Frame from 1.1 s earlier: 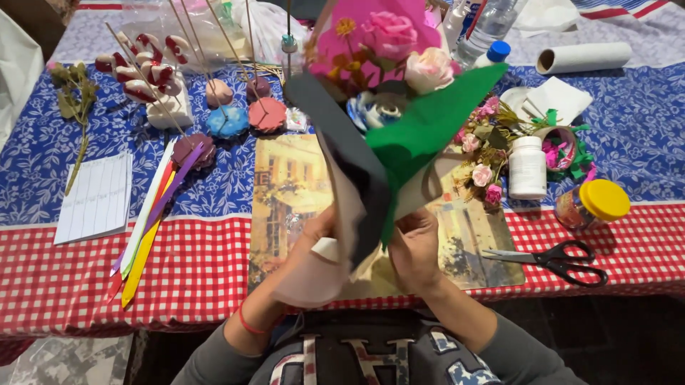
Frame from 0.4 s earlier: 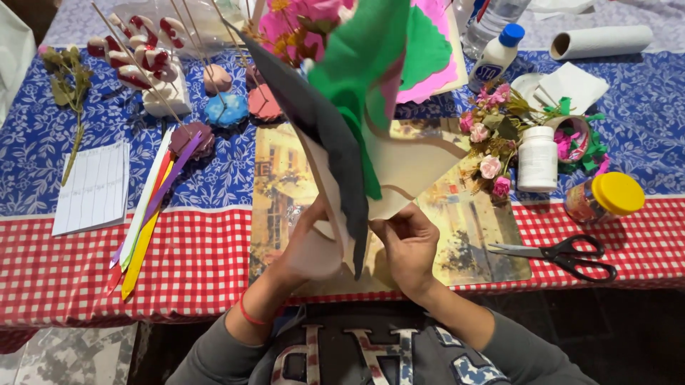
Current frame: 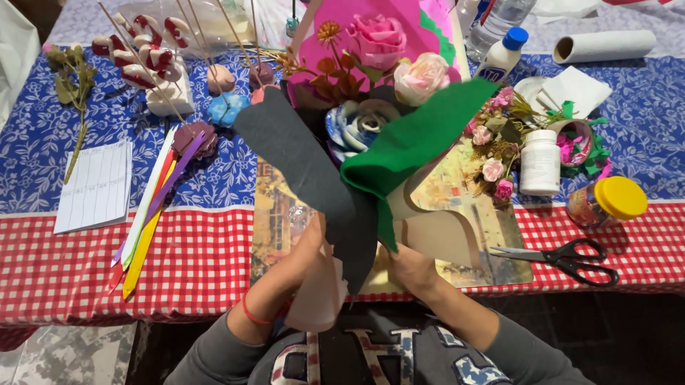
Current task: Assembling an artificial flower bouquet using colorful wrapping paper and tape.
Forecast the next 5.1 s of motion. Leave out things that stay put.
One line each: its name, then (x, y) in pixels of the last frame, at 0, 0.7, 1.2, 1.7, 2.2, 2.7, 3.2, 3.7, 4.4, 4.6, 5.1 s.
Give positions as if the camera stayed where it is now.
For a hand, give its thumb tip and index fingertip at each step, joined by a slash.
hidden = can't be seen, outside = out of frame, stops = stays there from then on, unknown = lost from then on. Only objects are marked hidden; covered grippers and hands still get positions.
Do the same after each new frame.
artificial flower bouquet wrapped in colored paper: (362, 150) (373, 156) (371, 150) (342, 100) (265, 92) (303, 88) (306, 93) (337, 92) (339, 92) (351, 93) (357, 104)
left hand: (327, 214)/(344, 209) (350, 247)/(356, 229) (372, 254)/(385, 239) (351, 197)/(353, 187) (370, 154)/(376, 172) (376, 146)/(364, 178) (376, 181)/(378, 151) (355, 205)/(375, 158) (360, 195)/(378, 154) (359, 212)/(383, 167) (349, 189)/(347, 216)
right hand: (390, 245)/(380, 237) (386, 230)/(384, 201) (392, 241)/(394, 189) (391, 202)/(390, 162) (359, 225)/(370, 212) (366, 222)/(355, 218) (360, 210)/(356, 188) (354, 228)/(344, 228) (354, 235)/(347, 218) (352, 233)/(352, 248) (388, 234)/(427, 193)

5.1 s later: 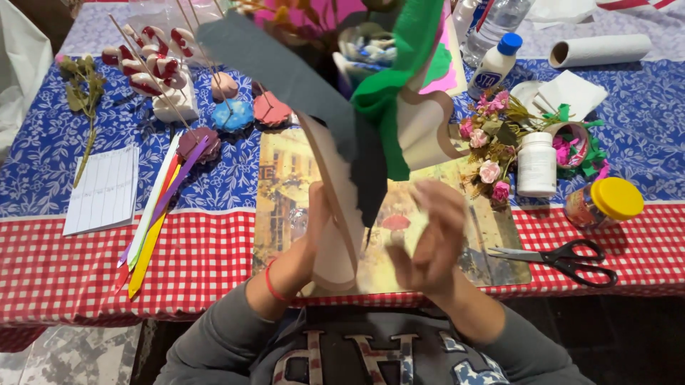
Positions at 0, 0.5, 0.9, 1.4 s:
artificial flower bouquet wrapped in colored paper: (353, 107) (383, 118) (383, 113) (404, 105)
left hand: (346, 191)/(345, 218) (384, 216)/(384, 199) (365, 191)/(389, 187) (375, 183)/(371, 169)
right hand: (384, 234)/(421, 193) (405, 237)/(394, 224) (420, 214)/(427, 211) (389, 176)/(420, 141)

